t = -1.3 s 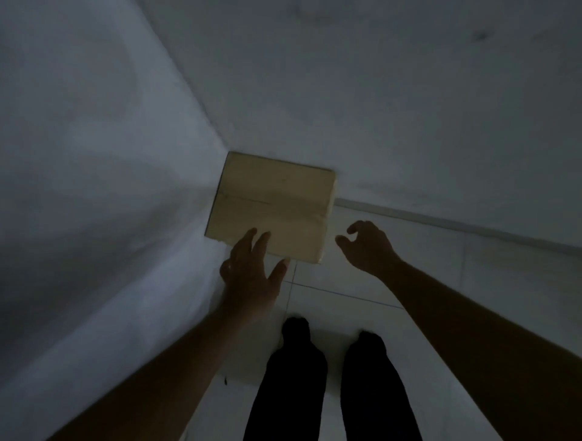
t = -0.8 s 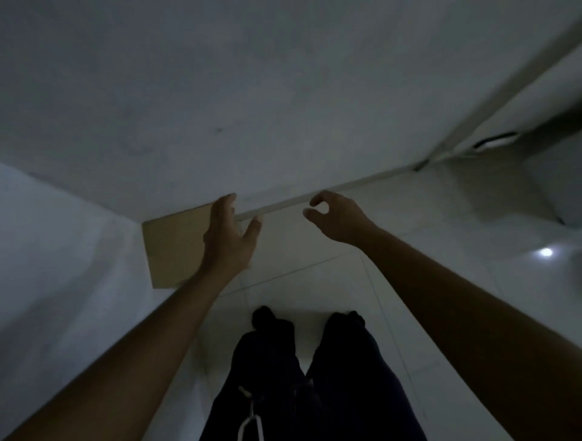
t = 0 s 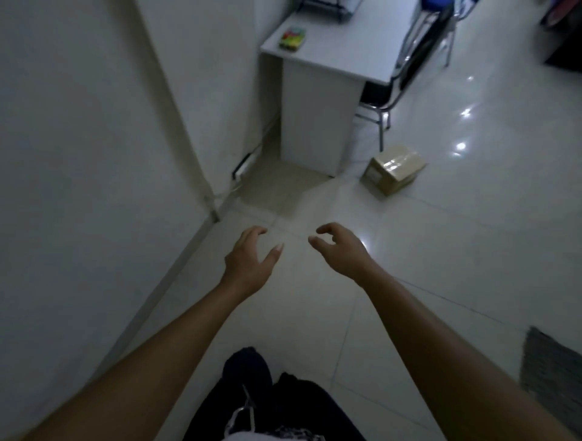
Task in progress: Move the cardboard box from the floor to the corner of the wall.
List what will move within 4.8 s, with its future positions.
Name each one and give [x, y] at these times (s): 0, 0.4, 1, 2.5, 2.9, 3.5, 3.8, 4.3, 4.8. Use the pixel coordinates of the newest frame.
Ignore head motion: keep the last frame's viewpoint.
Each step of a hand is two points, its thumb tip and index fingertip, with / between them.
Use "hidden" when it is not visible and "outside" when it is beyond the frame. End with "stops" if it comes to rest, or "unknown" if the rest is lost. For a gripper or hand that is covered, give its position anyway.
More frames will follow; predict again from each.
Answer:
brown cardboard box with white label: [394, 170] [394, 170] [394, 170] [394, 166] [412, 164] [441, 129] [447, 134] [453, 182] [366, 235]
left hand: [280, 243]/[265, 230] [378, 165]/[365, 156] [469, 117]/[455, 113] [402, 166]/[392, 176] [409, 156]/[400, 166] [462, 126]/[452, 136] [484, 136]/[469, 149] [537, 203]/[517, 222] [465, 275]/[451, 308]
right hand: [310, 235]/[318, 227] [410, 175]/[416, 179] [500, 126]/[500, 137] [415, 159]/[423, 158] [429, 143]/[433, 143] [475, 89]/[464, 103] [490, 93]/[474, 99] [512, 134]/[477, 137] [419, 172]/[384, 174]

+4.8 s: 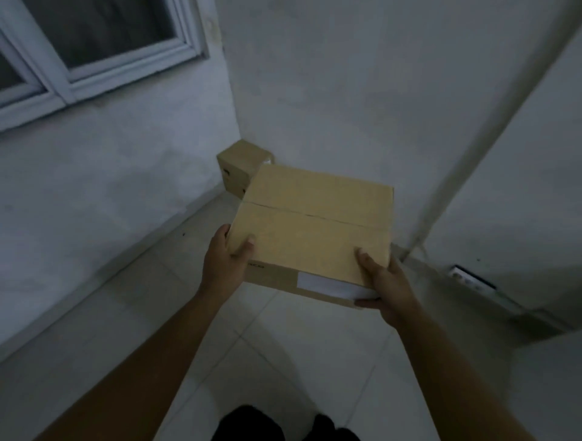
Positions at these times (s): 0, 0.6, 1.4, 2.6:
brown cardboard box with white label: [315, 231] [267, 140] [245, 114] [240, 131]
left hand: [253, 237]/[237, 225] [220, 140]/[218, 140] [219, 108]/[218, 106] [221, 109]/[220, 110]
right hand: [360, 248]/[371, 244] [294, 148]/[309, 157] [261, 123]/[272, 133] [249, 138]/[258, 147]

